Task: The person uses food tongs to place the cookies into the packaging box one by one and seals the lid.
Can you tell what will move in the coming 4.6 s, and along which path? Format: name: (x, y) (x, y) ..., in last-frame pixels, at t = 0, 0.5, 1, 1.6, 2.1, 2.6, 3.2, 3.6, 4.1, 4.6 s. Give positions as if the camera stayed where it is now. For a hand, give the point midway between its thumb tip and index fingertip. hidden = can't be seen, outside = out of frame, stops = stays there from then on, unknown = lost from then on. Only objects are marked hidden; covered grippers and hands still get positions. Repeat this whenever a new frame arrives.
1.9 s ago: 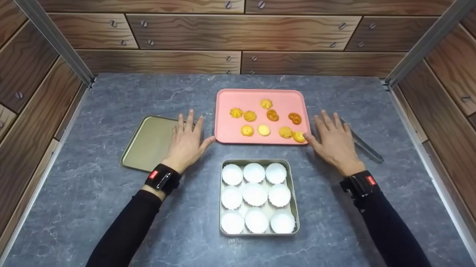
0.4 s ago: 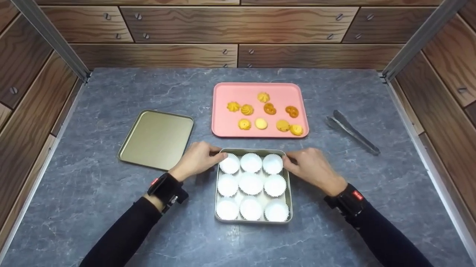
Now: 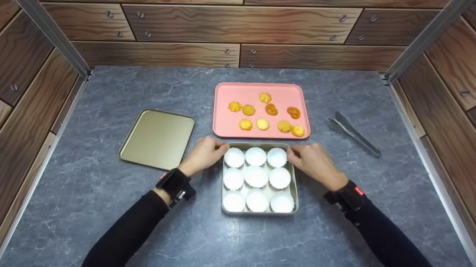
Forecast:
square metal tin with white paper cups: (258, 179) (261, 168) stops
metal food tongs: (356, 135) (356, 135) (356, 135) (353, 132) (354, 133) (341, 130) (321, 133) (317, 132) (315, 131) (295, 124)
round yellow cookie: (297, 131) (297, 131) (297, 131) (297, 131) (297, 131) (297, 131) (297, 131) (298, 130) (300, 126) (277, 117)
left hand: (232, 155) (239, 147) (238, 149) stops
right hand: (297, 158) (299, 148) (296, 143) (354, 128) (352, 138) (343, 136) (327, 141) (323, 139) (321, 138) (301, 132)

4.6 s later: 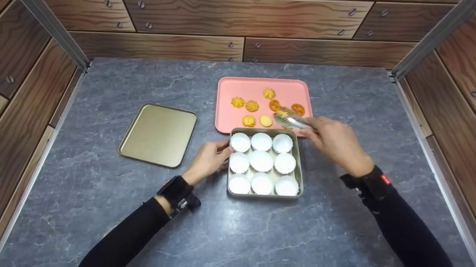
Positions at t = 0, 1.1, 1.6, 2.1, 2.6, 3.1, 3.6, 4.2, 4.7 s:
metal food tongs: (301, 122) (257, 141) (263, 139) (307, 123) (286, 107) (272, 104) stops
round yellow cookie: (282, 114) (241, 141) (239, 146) stops
right hand: (306, 130) (265, 148) (274, 143) (314, 131) (293, 114) (280, 112) (277, 113) (277, 114) (276, 118)

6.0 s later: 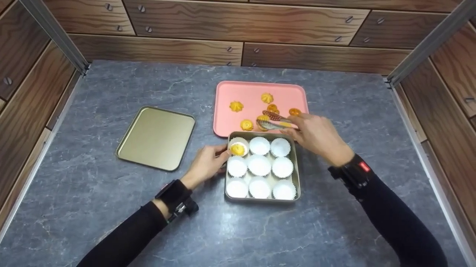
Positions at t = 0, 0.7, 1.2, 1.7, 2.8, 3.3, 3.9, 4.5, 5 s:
metal food tongs: (283, 123) (278, 145) (276, 145) (278, 146) (256, 107) (247, 103) (244, 104) (251, 106) (272, 107)
golden swirl cookie: (263, 120) (258, 143) (256, 143) (258, 147) stops
golden flower-shaped cookie: (236, 106) (236, 106) (236, 106) (236, 106) (236, 106) (236, 106) (236, 105) (240, 106) (254, 104)
right hand: (291, 131) (288, 151) (284, 151) (287, 150) (267, 117) (258, 112) (256, 112) (263, 118) (279, 117)

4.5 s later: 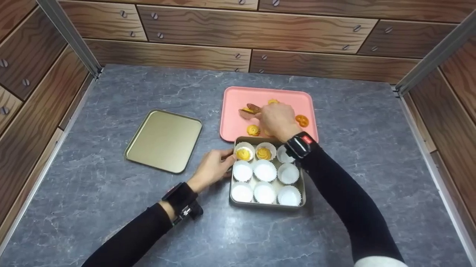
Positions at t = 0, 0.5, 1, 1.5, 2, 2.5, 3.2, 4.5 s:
metal food tongs: (257, 112) (278, 113) (294, 126) (304, 141) (307, 149) (302, 152) (301, 153) (314, 121)
golden flower-shaped cookie: (247, 111) (261, 110) (276, 122) (284, 137) (288, 147) (287, 151) (284, 153) (284, 155)
right hand: (269, 123) (285, 123) (302, 133) (315, 148) (317, 157) (313, 158) (310, 158) (320, 130)

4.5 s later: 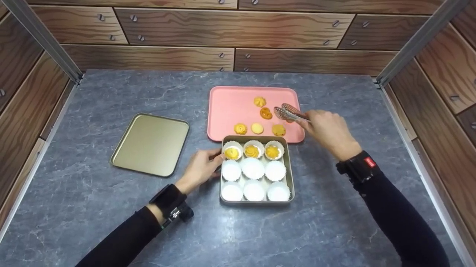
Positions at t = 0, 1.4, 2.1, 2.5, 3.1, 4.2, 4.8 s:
metal food tongs: (299, 116) (278, 114) (284, 114) (285, 114) (287, 116) (266, 143) (252, 162)
brown pretzel-shaped cookie: (266, 113) (266, 113) (270, 112) (272, 112) (273, 112) (242, 142) (231, 168)
right hand: (305, 125) (288, 123) (293, 122) (295, 122) (298, 124) (280, 150) (266, 164)

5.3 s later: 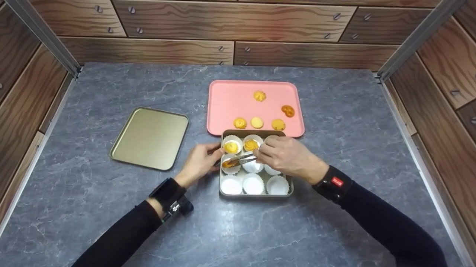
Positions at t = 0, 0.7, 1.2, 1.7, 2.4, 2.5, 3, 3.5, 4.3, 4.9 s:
metal food tongs: (248, 158) (251, 157) (251, 158) (252, 158) (275, 131) (284, 129) (306, 121) (312, 117) (304, 113) (303, 113)
right hand: (263, 157) (263, 160) (264, 162) (266, 162) (285, 141) (291, 139) (314, 129) (321, 127) (314, 124) (312, 123)

